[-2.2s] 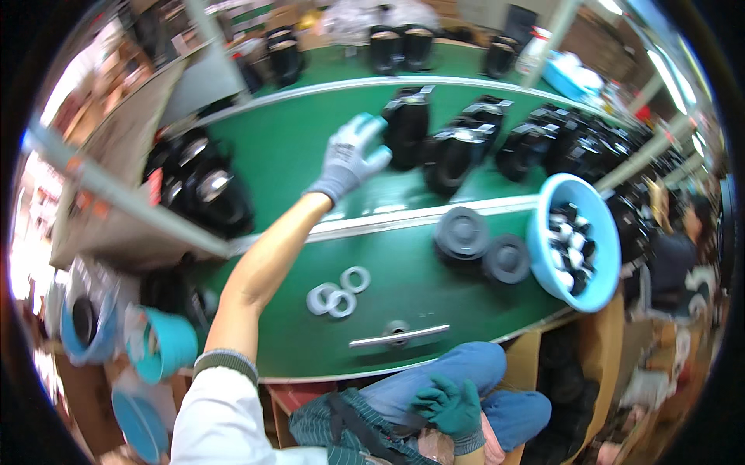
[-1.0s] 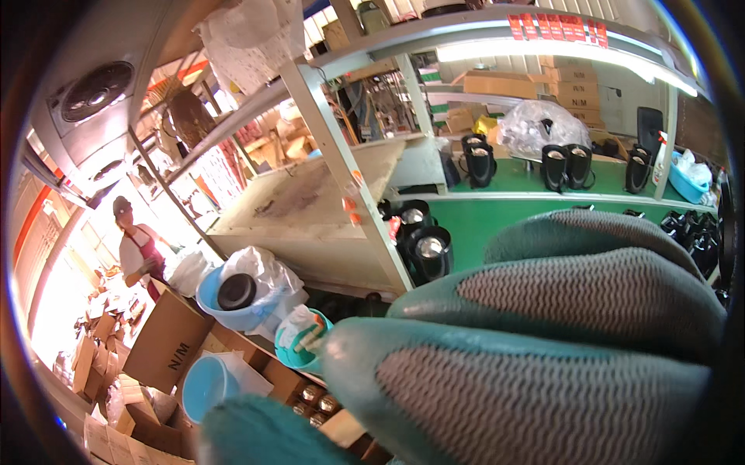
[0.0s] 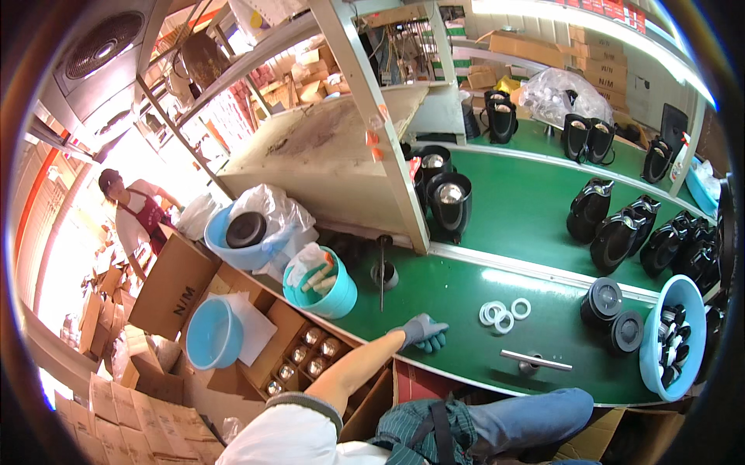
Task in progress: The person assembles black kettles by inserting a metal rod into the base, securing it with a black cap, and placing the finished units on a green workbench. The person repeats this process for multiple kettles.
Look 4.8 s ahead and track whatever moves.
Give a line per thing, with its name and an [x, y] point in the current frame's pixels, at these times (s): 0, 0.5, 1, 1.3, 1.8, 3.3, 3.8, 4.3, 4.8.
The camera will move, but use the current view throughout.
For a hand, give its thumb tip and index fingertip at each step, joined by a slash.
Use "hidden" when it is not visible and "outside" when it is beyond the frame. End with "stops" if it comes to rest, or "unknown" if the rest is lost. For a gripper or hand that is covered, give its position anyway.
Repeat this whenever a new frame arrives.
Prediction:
black kettle with shiny liner: [449, 205] [449, 205] [449, 205] [446, 199] [536, 302] [513, 344] [497, 362] [511, 404] [535, 423]
round black base cap: [629, 331] [629, 331] [629, 331] [629, 331] [629, 331] [625, 327] [599, 392] outside outside
left hand: [449, 326]/[442, 342] [447, 329]/[440, 345] [450, 306]/[447, 302] [451, 223]/[446, 204] [489, 314]/[508, 298] [503, 337]/[515, 342] [491, 329]/[507, 347] [515, 386]/[523, 396] [532, 384]/[546, 375]
right hand: [567, 374]/[578, 320] [568, 360]/[576, 314] [645, 360]/[651, 342] [550, 375]/[570, 355] [537, 361]/[568, 318] [604, 352]/[632, 314] [524, 431]/[608, 364] outside/[575, 464] outside/[553, 459]

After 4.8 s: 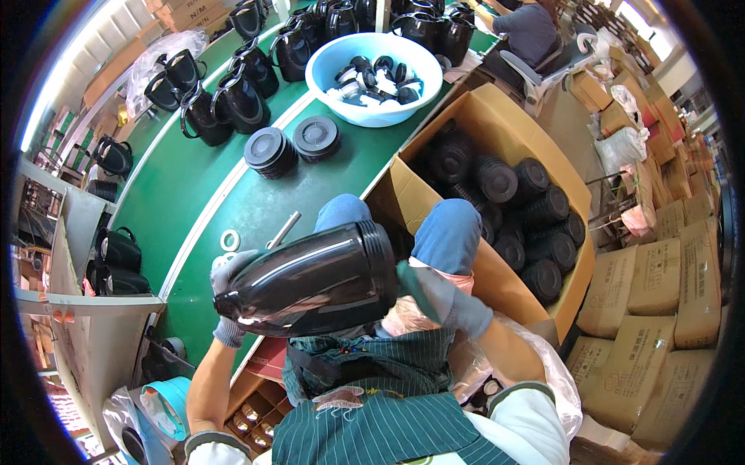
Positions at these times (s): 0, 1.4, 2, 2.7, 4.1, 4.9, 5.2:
black kettle with shiny liner: [305, 284] [313, 286] [306, 274] [307, 277] [376, 256] [312, 302] [327, 291]
round black base cap: [380, 265] [387, 275] [361, 250] [359, 253] hidden [384, 303] [405, 280]
left hand: [262, 275]/[261, 256] [265, 267]/[265, 250] [265, 267]/[264, 250] [261, 277]/[268, 265] [320, 298]/[282, 219] [220, 298]/[225, 273] [231, 292]/[248, 262]
right hand: [399, 294]/[390, 259] [403, 285]/[398, 248] [382, 276]/[382, 209] [366, 288]/[356, 214] [443, 241]/[439, 208] [386, 348]/[383, 256] [418, 293]/[396, 232]

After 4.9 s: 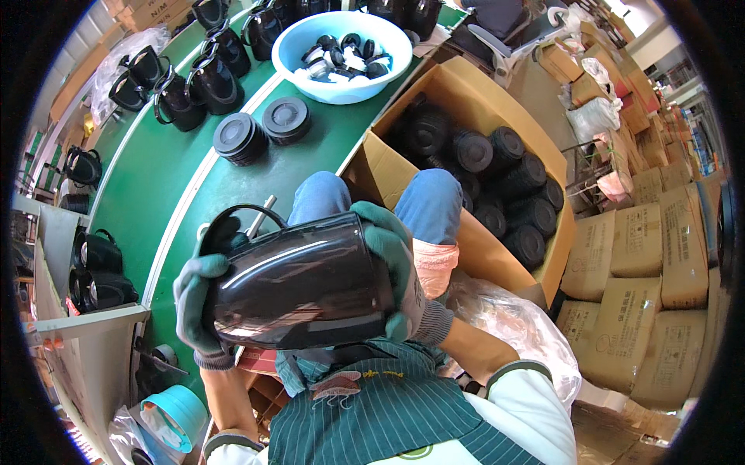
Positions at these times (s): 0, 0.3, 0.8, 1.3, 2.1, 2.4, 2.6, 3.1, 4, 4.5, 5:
black kettle with shiny liner: [300, 285] [314, 271] [353, 296] [344, 312] stops
round black base cap: [380, 273] [400, 246] [349, 260] [350, 265] [364, 264] [343, 278] [342, 279] [347, 281] [330, 289] stops
metal T-handle wrench: [258, 221] [258, 221] [261, 223] [341, 230] [350, 240] [341, 255] [338, 253] [347, 248] [327, 277] [303, 271] [344, 253]
left hand: [204, 294]/[206, 265] [214, 284]/[229, 250] [271, 246]/[254, 226] [336, 263]/[337, 218] [370, 276]/[339, 229] [312, 226]/[320, 199] [321, 203]/[339, 194] [378, 200]/[389, 202] [348, 259]/[304, 265] [318, 259]/[296, 264] [340, 267]/[340, 235]
right hand: [386, 322]/[372, 226] [412, 260]/[381, 202] [333, 260]/[349, 226] [425, 221]/[384, 206] [363, 194]/[354, 194] [416, 226]/[417, 263] [410, 304]/[404, 310] [367, 353]/[374, 336] [371, 271]/[342, 259] [366, 201]/[319, 207] [389, 197]/[344, 195]

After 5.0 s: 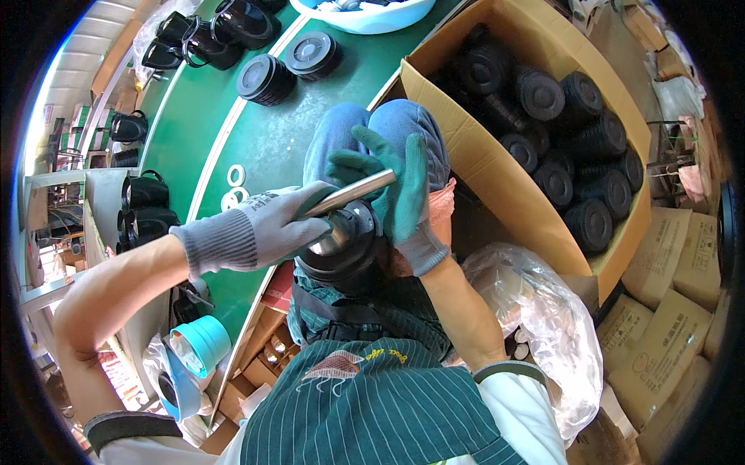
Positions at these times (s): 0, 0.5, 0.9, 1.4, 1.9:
round black base cap: [342, 239] [343, 250] [360, 260] [374, 275] [361, 247]
metal T-handle wrench: [334, 207] [334, 221] [359, 220] [379, 229] [341, 200]
left hand: [322, 225]/[334, 186] [328, 217]/[336, 205] [348, 222]/[359, 208] [399, 210]/[410, 204] [365, 162]/[384, 150]
right hand: [405, 140]/[354, 136] [403, 201]/[377, 208] [428, 173]/[422, 230] [360, 331]/[369, 305] [324, 327]/[328, 297]

